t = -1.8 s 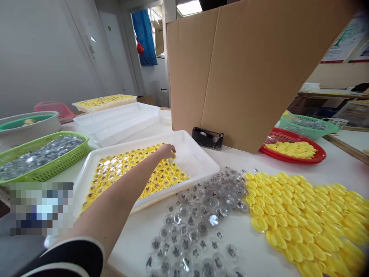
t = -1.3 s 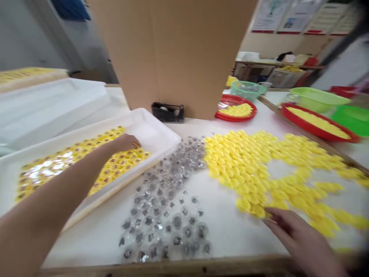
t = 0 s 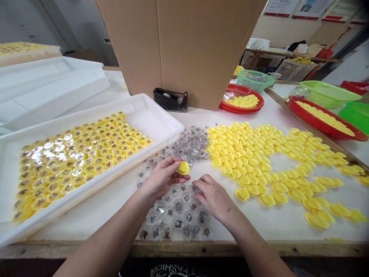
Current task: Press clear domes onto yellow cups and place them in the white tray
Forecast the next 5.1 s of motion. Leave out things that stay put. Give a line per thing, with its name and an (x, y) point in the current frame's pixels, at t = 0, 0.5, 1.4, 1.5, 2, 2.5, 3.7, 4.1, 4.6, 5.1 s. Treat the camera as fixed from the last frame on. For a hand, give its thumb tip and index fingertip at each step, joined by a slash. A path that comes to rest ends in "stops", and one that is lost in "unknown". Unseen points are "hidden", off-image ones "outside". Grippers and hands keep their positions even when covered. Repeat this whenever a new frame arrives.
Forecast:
yellow cup: (184, 168) (188, 170) (200, 184) (200, 184) (199, 184) (200, 183) hidden hidden hidden hidden
yellow cup: (242, 194) (242, 194) (242, 194) (242, 194) (242, 194) (242, 194) (242, 194) (244, 194) (205, 184) (190, 173)
left hand: (183, 163)/(183, 163) (187, 166)/(189, 164) (200, 187)/(202, 173) (201, 187)/(203, 176) (201, 189)/(205, 179) (203, 191)/(201, 180) (157, 143)/(161, 142) (161, 138)/(164, 134) (205, 176)/(209, 175) (190, 165)/(192, 167)
right hand: (199, 193)/(194, 189) (206, 180)/(202, 182) (204, 189)/(202, 180) (205, 189)/(202, 181) (205, 187)/(200, 179) (203, 189)/(203, 181) (261, 206)/(258, 197) (248, 197)/(247, 191) (208, 188)/(207, 182) (208, 203)/(200, 204)

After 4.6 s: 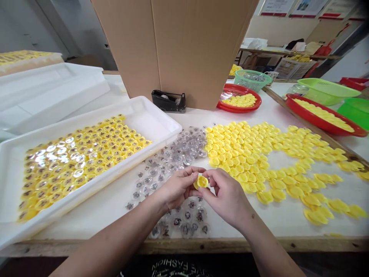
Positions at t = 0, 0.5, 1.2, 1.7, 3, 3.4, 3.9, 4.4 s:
yellow cup: (202, 182) (188, 172) (196, 180) (193, 175) (201, 184) (197, 181) (200, 184) (199, 184)
clear dome: hidden (201, 202) (205, 188) (218, 178) (221, 177) (201, 179) (205, 184) (205, 184)
left hand: (201, 174)/(205, 173) (187, 164)/(190, 166) (194, 174)/(198, 174) (191, 171)/(194, 170) (198, 177)/(204, 178) (195, 175)/(200, 174) (199, 180)/(203, 177) (198, 179)/(202, 175)
right hand: (204, 185)/(204, 180) (206, 201)/(198, 202) (209, 187)/(210, 191) (219, 177)/(217, 177) (228, 181)/(223, 176) (207, 188)/(201, 179) (207, 190)/(205, 184) (205, 190)/(201, 179)

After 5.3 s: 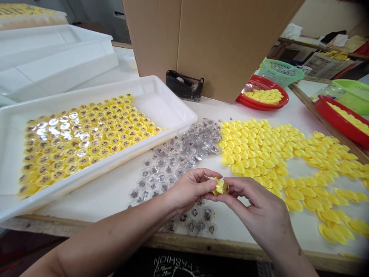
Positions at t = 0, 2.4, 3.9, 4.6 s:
yellow cup: (220, 187) (164, 126) stops
clear dome: (225, 188) (164, 125) stops
yellow cup: (294, 205) (294, 205) (207, 173) (216, 184)
left hand: (221, 183)/(221, 178) (169, 117)/(171, 114) (206, 166)/(206, 165) (218, 184)/(218, 175)

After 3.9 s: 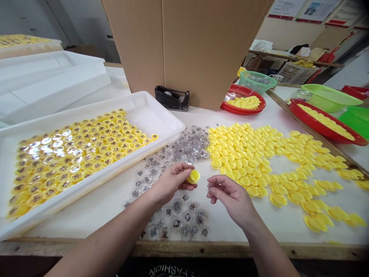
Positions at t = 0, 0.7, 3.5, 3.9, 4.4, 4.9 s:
yellow cup: (194, 176) (203, 186) hidden hidden hidden hidden
yellow cup: hidden hidden hidden hidden (260, 210) (210, 201)
left hand: (193, 170)/(194, 169) (204, 185)/(206, 178) (153, 133)/(152, 132) (166, 133)/(167, 128) (188, 180)/(193, 175) (207, 196)/(209, 193)

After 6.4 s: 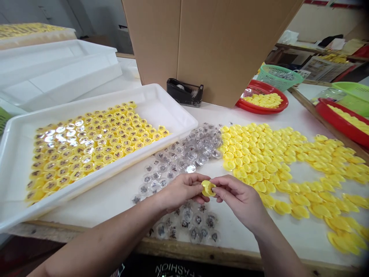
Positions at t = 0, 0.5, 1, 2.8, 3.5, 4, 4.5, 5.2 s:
yellow cup: (208, 189) (210, 190) (212, 192) (158, 116) hidden hidden hidden hidden
clear dome: (213, 189) (215, 192) (216, 195) (158, 115) hidden hidden hidden hidden
yellow cup: (281, 207) (281, 207) (281, 207) (281, 207) (281, 207) (235, 212) (183, 151) (212, 186)
clear dome: hidden hidden hidden hidden hidden hidden (193, 181) (221, 190)
left hand: (211, 188)/(213, 181) (212, 187)/(212, 184) (213, 191)/(214, 185) (161, 118)/(161, 115) (190, 142)/(191, 136) (216, 187)/(218, 197) (180, 151)/(186, 145) (212, 189)/(213, 177)
right hand: (215, 190)/(211, 185) (216, 198)/(211, 185) (217, 199)/(213, 190) unknown

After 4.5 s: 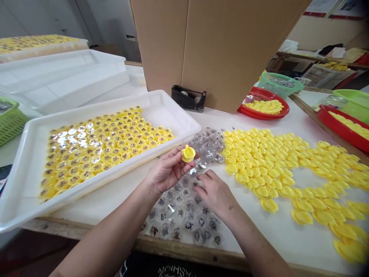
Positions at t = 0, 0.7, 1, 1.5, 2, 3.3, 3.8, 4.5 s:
yellow cup: (188, 154) (215, 188) (214, 190) (214, 191) (216, 192) (218, 191) (161, 112) hidden
clear dome: (196, 183) (224, 192) (218, 192) (217, 192) (220, 193) (217, 191) (160, 111) hidden
left hand: (185, 154)/(191, 148) (215, 191)/(216, 180) (221, 200)/(217, 184) (212, 201)/(219, 182) (213, 192)/(219, 182) (213, 196)/(214, 197) (165, 110)/(163, 111) (172, 114)/(171, 111)
right hand: (199, 184)/(198, 184) (231, 192)/(227, 185) (224, 190)/(221, 185) (219, 200)/(218, 187) (221, 200)/(219, 189) unknown

